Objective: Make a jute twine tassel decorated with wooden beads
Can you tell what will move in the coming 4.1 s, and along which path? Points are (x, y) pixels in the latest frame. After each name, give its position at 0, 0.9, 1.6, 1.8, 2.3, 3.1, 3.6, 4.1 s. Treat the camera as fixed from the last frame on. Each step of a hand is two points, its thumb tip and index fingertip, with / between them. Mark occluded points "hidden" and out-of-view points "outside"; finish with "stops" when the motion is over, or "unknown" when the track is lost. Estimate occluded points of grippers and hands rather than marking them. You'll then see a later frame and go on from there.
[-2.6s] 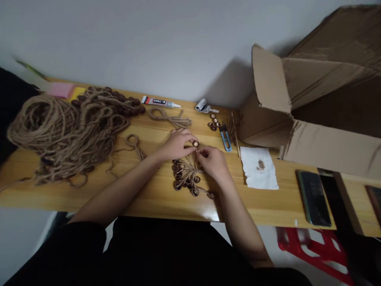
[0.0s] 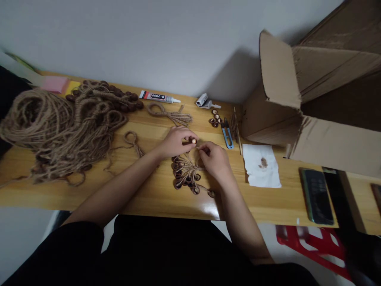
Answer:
left hand: (193, 143)/(197, 141) (195, 149)/(198, 145) stops

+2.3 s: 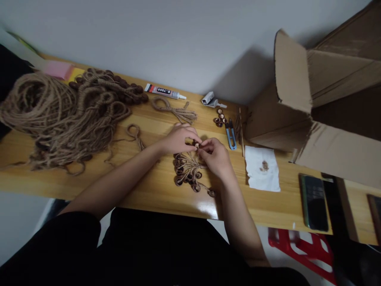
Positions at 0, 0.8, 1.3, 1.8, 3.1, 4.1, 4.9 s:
left hand: (197, 148)/(201, 145) (197, 149)/(203, 145) (197, 150)/(202, 147) (196, 150)/(202, 146) (197, 148)/(201, 144) (193, 145)/(200, 144) (209, 123)/(219, 118)

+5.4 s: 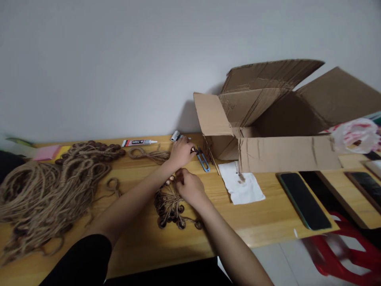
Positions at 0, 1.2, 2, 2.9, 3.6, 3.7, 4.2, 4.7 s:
handful of brown wooden beads: hidden (187, 150) (186, 148) hidden hidden hidden hidden (178, 173)
left hand: (194, 151)/(194, 148) (189, 156)/(188, 144) (188, 149)/(186, 144) (185, 145)/(189, 147) (183, 147)/(185, 149) (182, 146)/(184, 149) (180, 146)/(181, 147) (178, 177)/(181, 174)

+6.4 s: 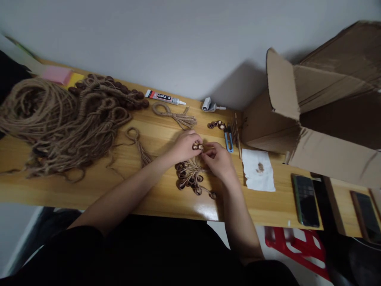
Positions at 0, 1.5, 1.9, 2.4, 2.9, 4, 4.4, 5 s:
right hand: (203, 155)/(202, 147) (206, 155)/(203, 154) stops

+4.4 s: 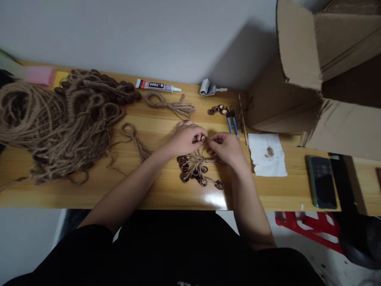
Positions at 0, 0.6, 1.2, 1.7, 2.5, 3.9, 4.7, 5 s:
left hand: (200, 141)/(206, 138) (200, 141)/(206, 138) (200, 140)/(204, 140) (201, 137)/(205, 139) (202, 149)/(206, 142) stops

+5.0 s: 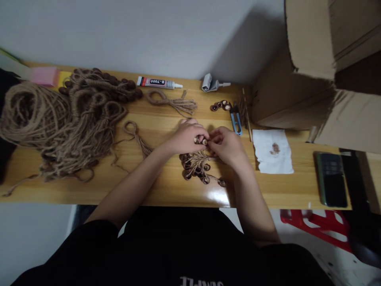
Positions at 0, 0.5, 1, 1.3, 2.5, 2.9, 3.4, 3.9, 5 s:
left hand: (204, 145)/(207, 141) (205, 144)/(205, 139) (204, 142)/(205, 138) (204, 142)/(205, 138) (203, 139)/(207, 139) (203, 141)/(208, 140) (204, 139)/(210, 136) stops
right hand: (210, 144)/(209, 139) (210, 143)/(207, 143) (210, 142)/(206, 137) (207, 143)/(207, 135) (207, 143)/(207, 134) (206, 144)/(207, 135) (204, 141)/(207, 136) (202, 138)/(207, 137) (206, 138)/(207, 137)

